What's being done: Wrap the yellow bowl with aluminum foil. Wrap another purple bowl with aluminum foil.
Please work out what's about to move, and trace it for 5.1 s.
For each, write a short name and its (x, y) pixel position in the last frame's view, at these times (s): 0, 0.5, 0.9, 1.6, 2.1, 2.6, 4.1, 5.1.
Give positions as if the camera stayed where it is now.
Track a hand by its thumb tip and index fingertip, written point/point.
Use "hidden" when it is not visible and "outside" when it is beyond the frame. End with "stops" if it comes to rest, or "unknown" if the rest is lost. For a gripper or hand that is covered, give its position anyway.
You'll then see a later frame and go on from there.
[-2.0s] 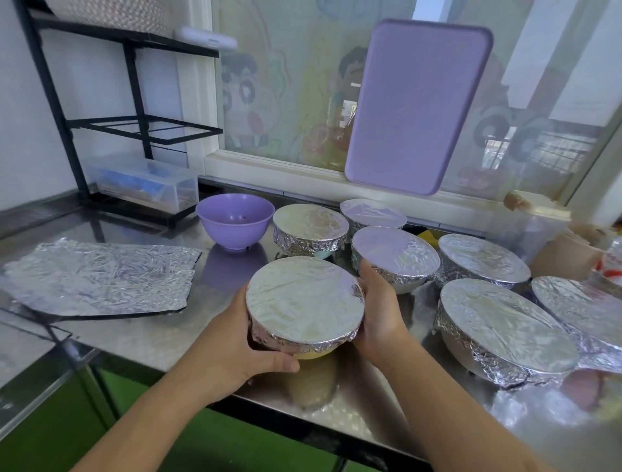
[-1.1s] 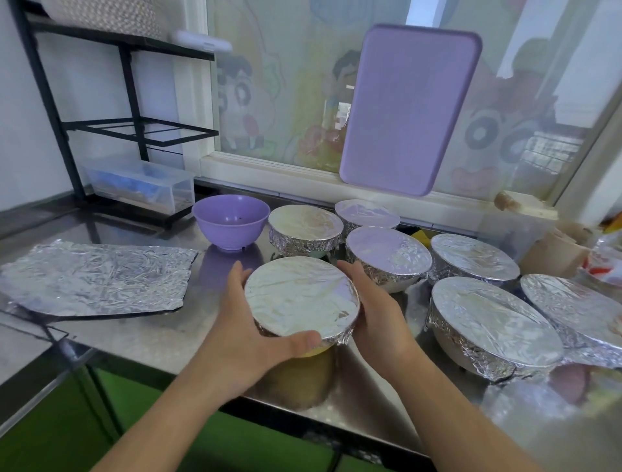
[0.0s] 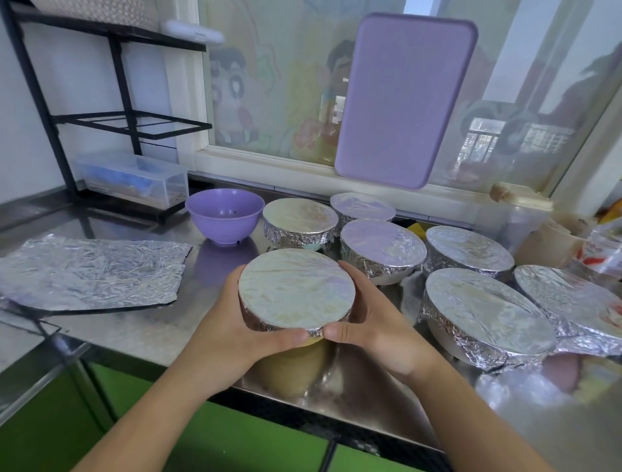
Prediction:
foil-covered yellow bowl: (296, 296) (293, 296) (293, 293) (291, 290) (287, 290) (286, 290) (207, 267) (209, 264)
purple plastic bowl: (225, 215) (225, 215) (225, 215) (225, 215) (225, 215) (225, 215) (225, 215) (218, 168)
left hand: (306, 344)/(271, 268) (282, 342)/(266, 271) (310, 338)/(253, 250) (311, 328)/(222, 248) (299, 333)/(245, 256) (302, 337)/(245, 255) (199, 253)/(164, 227) (191, 170)/(188, 172)
right hand: (322, 340)/(329, 272) (324, 338)/(339, 285) (323, 332)/(329, 272) (311, 328)/(319, 264) (315, 339)/(324, 266) (314, 343)/(324, 277) (240, 241)/(247, 237) (235, 165)/(240, 179)

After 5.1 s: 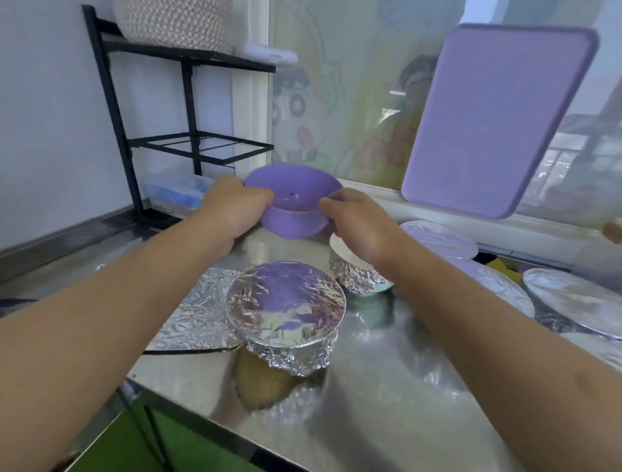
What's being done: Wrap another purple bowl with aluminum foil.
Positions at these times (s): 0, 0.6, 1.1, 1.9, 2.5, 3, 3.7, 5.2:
foil-covered yellow bowl: (286, 315) (286, 315) (286, 315) (275, 255) (283, 225) (289, 228) stops
purple plastic bowl: (294, 200) (453, 359) (446, 394) (462, 362) (462, 362) (458, 391) (413, 400) (413, 400)
aluminum foil sheet: (194, 313) (194, 313) (194, 313) (194, 313) (194, 313) (194, 313) (194, 313) (147, 286)
left hand: (269, 203)/(264, 205) (432, 379)/(419, 386) (366, 366)/(351, 362) (255, 260)/(258, 268) (276, 235)/(276, 235) (410, 333)/(392, 331) (248, 344)/(258, 321) (125, 300)/(122, 277)
right hand: (321, 201)/(321, 215) (543, 407)/(530, 413) (517, 386)/(508, 343) (286, 268)/(287, 268) (294, 236)/(293, 235) (476, 316)/(464, 313) (349, 348)/(327, 306) (211, 341)/(213, 341)

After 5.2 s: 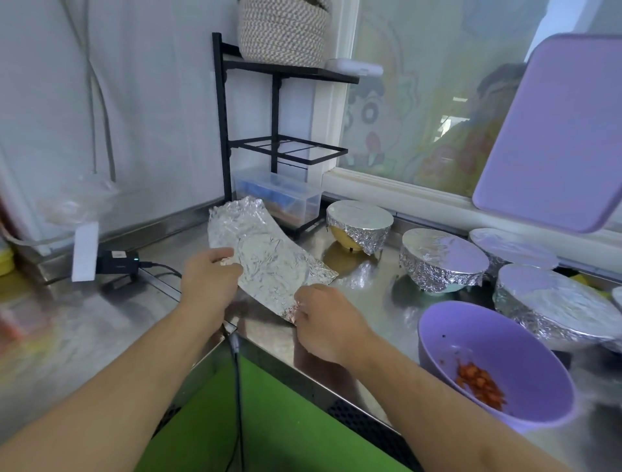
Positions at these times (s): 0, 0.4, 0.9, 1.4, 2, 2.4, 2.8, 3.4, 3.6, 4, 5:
purple plastic bowl: (494, 365) (494, 365) (494, 365) (494, 365) hidden hidden hidden hidden hidden hidden (481, 369)
aluminum foil sheet: (267, 258) (316, 245) (464, 303) (479, 356) (489, 367) (487, 374) (465, 371) (467, 349) (475, 348) (476, 347) (471, 358)
left hand: (238, 270)/(235, 252) (264, 231)/(263, 211) (385, 251)/(395, 242) (389, 297)/(391, 302) (513, 336)/(473, 283) (513, 349)/(465, 289) (467, 337)/(438, 321) (469, 333)/(436, 290) (485, 333)/(473, 285) (489, 327)/(466, 276) (521, 318)/(471, 286)
right hand: (305, 312)/(305, 313) (379, 236)/(388, 243) (550, 288)/(552, 311) (557, 337)/(574, 371) (538, 323)/(548, 353) (543, 319)/(530, 301) (477, 324)/(460, 305) (494, 338)/(491, 306) (498, 336)/(484, 302) (512, 334)/(489, 305) (488, 328)/(460, 289)

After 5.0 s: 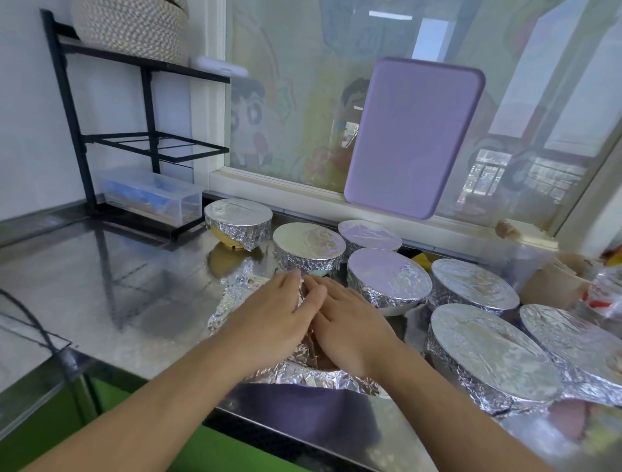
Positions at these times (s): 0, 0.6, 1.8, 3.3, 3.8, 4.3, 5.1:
purple plastic bowl: (309, 341) (312, 339) (309, 340) (296, 338) (296, 337) (291, 340) (287, 340)
aluminum foil sheet: (305, 333) (312, 332) (313, 333) (293, 335) (291, 334) stops
left hand: (329, 291)/(308, 269) (319, 294)/(312, 269) (309, 313)/(290, 270) (283, 305)/(261, 263) (276, 304)/(260, 267) (274, 316)/(258, 269) (292, 316)/(262, 270)
right hand: (309, 303)/(301, 273) (329, 312)/(332, 288) (333, 316)/(337, 301) (311, 292)/(318, 297) (301, 300)/(317, 299) (307, 295)/(315, 313) (307, 304)/(303, 301)

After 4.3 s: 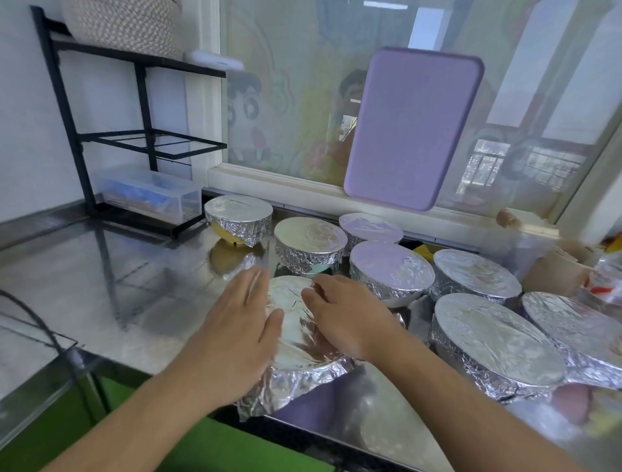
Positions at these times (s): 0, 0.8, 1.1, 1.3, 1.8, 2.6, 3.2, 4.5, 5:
purple plastic bowl: (296, 333) (292, 333) (290, 334) (290, 334) (295, 335) (296, 335) (296, 332) (285, 329) (282, 326)
aluminum foil sheet: (294, 328) (295, 324) (288, 321) (290, 324) (295, 323) (297, 323) (297, 320) (285, 319) (282, 315)
left hand: (279, 310)/(261, 263) (298, 309)/(266, 264) (302, 316)/(265, 265) (315, 346)/(263, 270) (311, 389)/(265, 272) (320, 385)/(272, 271) (311, 370)/(267, 268) (296, 374)/(249, 262) (311, 371)/(250, 262)
right hand: (311, 288)/(320, 306) (311, 297)/(307, 294) (306, 295)/(310, 277) (299, 304)/(314, 270) (311, 374)/(330, 276) (299, 379)/(318, 279) (311, 373)/(338, 279) (302, 335)/(324, 272) (302, 361)/(318, 284)

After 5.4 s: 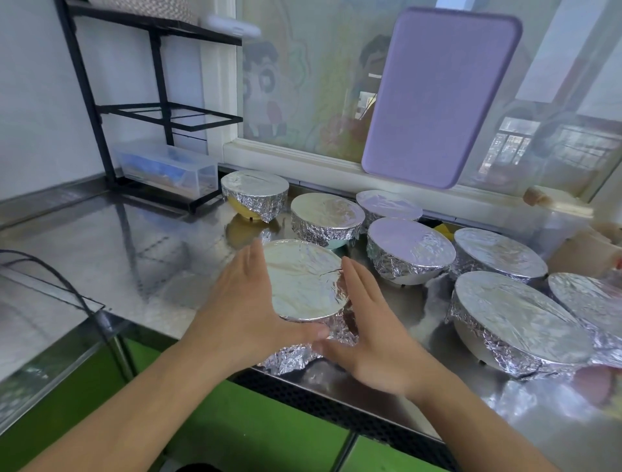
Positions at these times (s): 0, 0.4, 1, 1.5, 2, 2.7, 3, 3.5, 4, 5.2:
purple plastic bowl: (300, 294) (300, 291) (292, 285) (290, 290) (291, 290) (291, 289) (290, 288) (292, 285) (285, 286) (286, 284)
aluminum foil sheet: (301, 282) (300, 280) (292, 273) (290, 277) (291, 277) (291, 275) (290, 275) (292, 272) (285, 273) (286, 273)
left hand: (336, 331)/(262, 229) (318, 332)/(269, 228) (336, 305)/(247, 231) (292, 327)/(259, 239) (324, 319)/(257, 240) (307, 325)/(249, 228) (297, 329)/(248, 227) (310, 308)/(266, 251) (322, 308)/(253, 232) (308, 314)/(253, 225)
right hand: (317, 340)/(336, 256) (318, 312)/(347, 247) (316, 281)/(331, 238) (334, 278)/(336, 245) (325, 302)/(328, 252) (315, 313)/(324, 266) (325, 272)/(333, 235) (316, 299)/(316, 260) (310, 276)/(315, 244) (324, 276)/(325, 246)

